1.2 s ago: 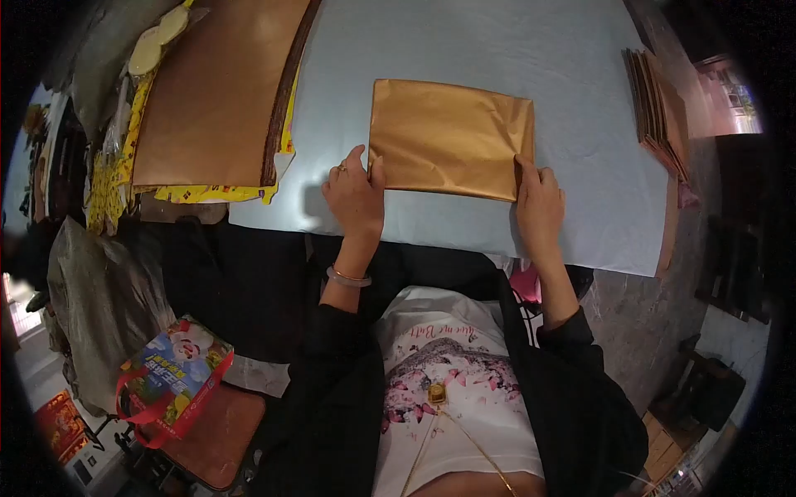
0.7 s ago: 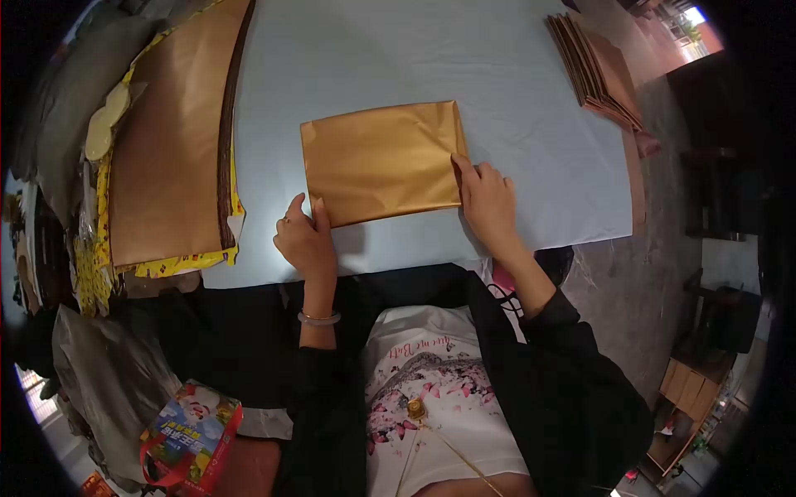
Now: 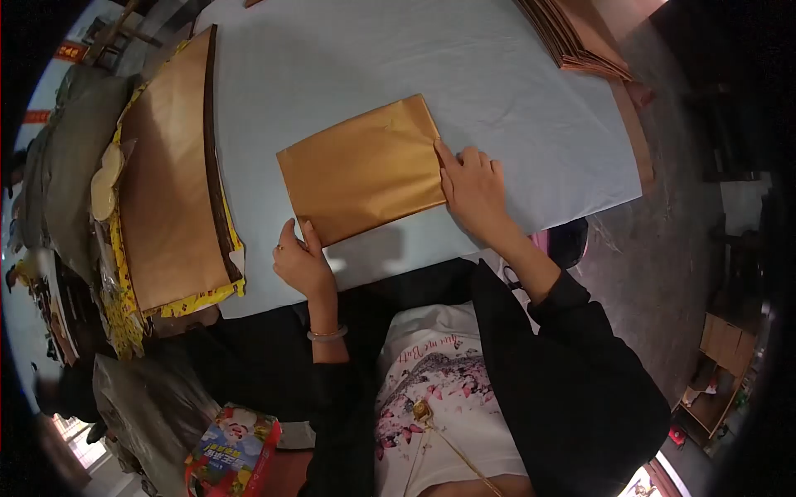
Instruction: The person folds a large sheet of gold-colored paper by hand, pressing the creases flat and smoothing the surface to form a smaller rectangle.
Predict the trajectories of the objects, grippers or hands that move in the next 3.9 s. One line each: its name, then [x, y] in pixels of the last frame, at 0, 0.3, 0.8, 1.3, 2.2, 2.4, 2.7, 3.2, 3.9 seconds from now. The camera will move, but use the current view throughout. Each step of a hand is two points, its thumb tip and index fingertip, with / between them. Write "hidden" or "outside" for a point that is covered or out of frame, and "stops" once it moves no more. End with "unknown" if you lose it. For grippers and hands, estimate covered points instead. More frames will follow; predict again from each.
folded gold paper sheet: [363, 169] [362, 171] [360, 175] [353, 169] [358, 170] [358, 173] [353, 179] [353, 172] [368, 200]
left hand: [308, 224]/[291, 223] [306, 224]/[291, 223] [306, 223]/[285, 224] [429, 182]/[412, 154] [331, 207]/[295, 194] stops
right hand: [447, 172]/[440, 144] [444, 172]/[438, 145] [443, 172]/[437, 146] [444, 173]/[436, 144] [443, 173]/[436, 145] [446, 167]/[444, 138] [328, 212]/[315, 180] [380, 195]/[362, 165] [425, 225]/[426, 186]

